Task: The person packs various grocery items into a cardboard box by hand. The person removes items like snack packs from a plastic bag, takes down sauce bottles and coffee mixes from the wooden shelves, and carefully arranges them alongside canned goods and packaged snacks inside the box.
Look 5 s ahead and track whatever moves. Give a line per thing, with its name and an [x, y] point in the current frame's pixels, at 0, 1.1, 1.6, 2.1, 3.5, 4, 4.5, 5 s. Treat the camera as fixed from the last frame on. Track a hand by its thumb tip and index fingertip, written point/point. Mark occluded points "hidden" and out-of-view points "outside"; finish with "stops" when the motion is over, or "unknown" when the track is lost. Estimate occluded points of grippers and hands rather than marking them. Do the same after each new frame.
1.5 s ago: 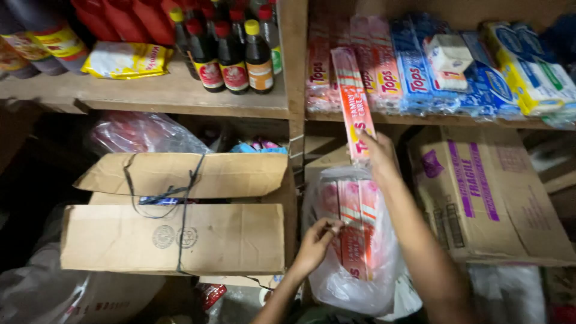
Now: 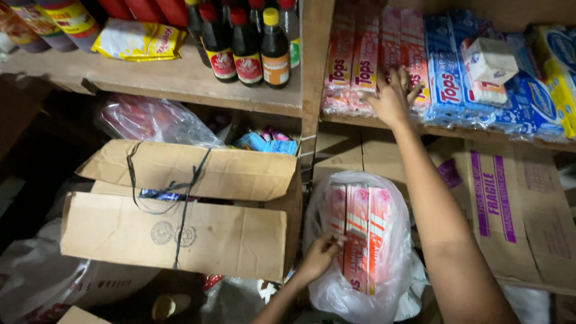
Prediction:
pink Tops detergent bar pack: [367, 50] [357, 66] stops
pink Tops detergent bar pack: [378, 232] [375, 245] [369, 245] [377, 242] [391, 131] [386, 95] [382, 78] [381, 62]
left hand: [340, 243]/[345, 240] [360, 260]/[358, 238] [360, 241]/[358, 226] [367, 254]/[363, 241] [340, 258]/[343, 245] [339, 257]/[341, 248] [338, 259]/[342, 252] [335, 256]/[337, 251]
right hand: [359, 96]/[376, 72] [364, 225]/[387, 217] [369, 226]/[383, 220] [379, 232]/[391, 222] [401, 170]/[395, 169] [409, 129]/[407, 122] [379, 120]/[398, 100] [373, 102]/[387, 78]

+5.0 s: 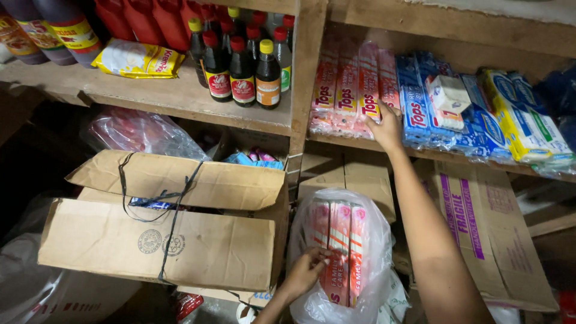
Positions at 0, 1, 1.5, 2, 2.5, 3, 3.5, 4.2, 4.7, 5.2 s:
pink Tops detergent bar pack: [338, 252] [341, 250] [343, 251] [351, 265] [363, 219] [385, 189] [400, 153] [397, 124] [389, 91] [387, 83]
left hand: [328, 261]/[330, 256] [331, 269]/[333, 255] [332, 265]/[331, 252] [348, 264]/[344, 251] [360, 206]/[361, 197] [354, 218]/[352, 198] [332, 240]/[336, 234] [329, 246]/[332, 240] [330, 251]/[332, 245] [328, 252]/[330, 247]
right hand: [361, 118]/[373, 98] [332, 215]/[342, 199] [328, 215]/[343, 198] [339, 231]/[353, 212] [352, 267]/[359, 243] [388, 239]/[380, 238] [399, 180]/[395, 177] [393, 171]/[412, 151] [386, 126]/[394, 107] [388, 120]/[391, 100]

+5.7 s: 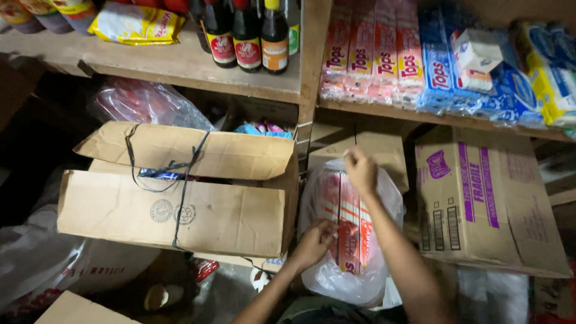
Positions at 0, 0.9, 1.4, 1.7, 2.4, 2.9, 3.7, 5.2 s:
pink Tops detergent bar pack: [349, 222] [350, 230] [346, 234] [348, 215] [358, 158] [349, 82] [343, 66] [348, 46]
left hand: [335, 234]/[335, 229] [334, 235]/[332, 227] [348, 233]/[346, 224] [343, 214]/[343, 203] [339, 205]/[318, 166] [334, 222]/[322, 189] [334, 227]/[334, 208] [348, 238]/[351, 225]
right hand: [348, 154]/[347, 151] [329, 191]/[333, 175] [359, 209]/[366, 191] [347, 253]/[346, 230] [371, 203]/[360, 201] [360, 103]/[349, 106] [346, 110]/[355, 85] [352, 85]/[358, 79]

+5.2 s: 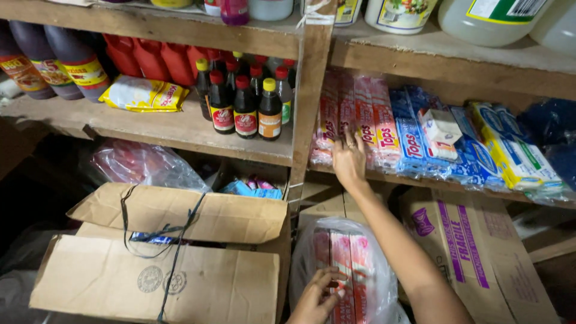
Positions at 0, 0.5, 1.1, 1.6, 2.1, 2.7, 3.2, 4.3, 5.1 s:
pink Tops detergent bar pack: [328, 117] [328, 112] [337, 109] stops
pink Tops detergent bar pack: [363, 274] [363, 274] [363, 274] [368, 281] [346, 281] [351, 281] [365, 281] [371, 141] [372, 112]
left hand: [343, 294]/[344, 280] [343, 296]/[347, 285] [354, 288]/[351, 272] [354, 282]/[342, 256] [348, 245]/[336, 226] [365, 243]/[351, 232] [363, 247]/[359, 237] [355, 181]/[359, 149] [352, 151]/[352, 124]
right hand: [334, 147]/[338, 142] [332, 145]/[333, 138] [326, 144]/[326, 130] [349, 253]/[349, 249] [338, 309]/[341, 281] [337, 296]/[352, 267] [342, 323]/[340, 308] [367, 164]/[366, 154] [363, 153]/[358, 133]

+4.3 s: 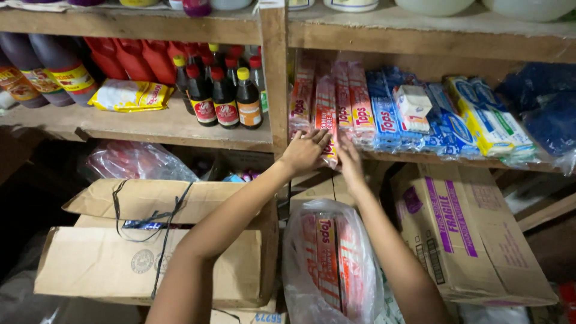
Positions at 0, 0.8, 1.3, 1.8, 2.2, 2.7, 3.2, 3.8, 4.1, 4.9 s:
pink Tops detergent bar pack: [326, 119] [327, 91] [327, 87] [326, 88] [325, 100] stops
pink Tops detergent bar pack: [351, 261] [351, 261] [351, 261] [351, 261] [348, 267] [347, 264] [338, 254] [329, 192] [350, 168] [348, 106]
left hand: [327, 162]/[330, 131] [326, 134]/[325, 107] [325, 128]/[321, 104] [320, 127]/[317, 104] [333, 143]/[326, 112] [336, 276]/[331, 264] [336, 224]/[322, 213] [318, 141]/[315, 134] [344, 150]/[322, 110] [353, 155]/[352, 121]
right hand: [338, 145]/[339, 136] [335, 135]/[329, 116] [336, 130]/[330, 111] [353, 143]/[354, 134] [333, 259]/[333, 256] [334, 244]/[350, 233] [325, 256]/[342, 231] [339, 259]/[342, 241] [356, 220]/[358, 222] [352, 136]/[372, 122]

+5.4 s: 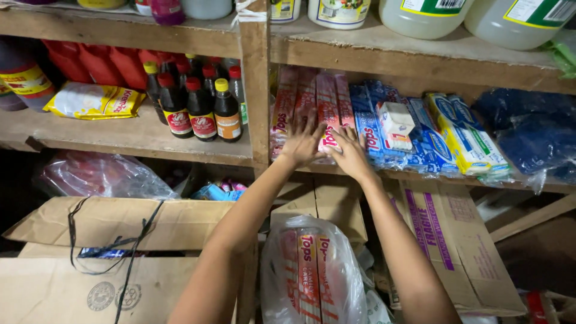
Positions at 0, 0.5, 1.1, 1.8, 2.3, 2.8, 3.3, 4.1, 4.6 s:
pink Tops detergent bar pack: [328, 279] [328, 279] [328, 279] [330, 274] [327, 272] [319, 281] [337, 264] [341, 213] [358, 158]
left hand: [332, 157]/[325, 121] [321, 152]/[319, 125] [321, 146]/[321, 121] [342, 232]/[334, 223] [335, 322]/[341, 299] [317, 275]/[304, 252] [329, 282]/[325, 270] [328, 226]/[329, 210] [309, 261]/[312, 256]
right hand: [326, 149]/[332, 130] [321, 148]/[328, 128] [330, 147]/[335, 130] [323, 267]/[333, 255] [318, 259]/[327, 252] [322, 267]/[326, 261] [347, 250]/[353, 244] [368, 272]/[363, 259] [373, 175]/[368, 173]

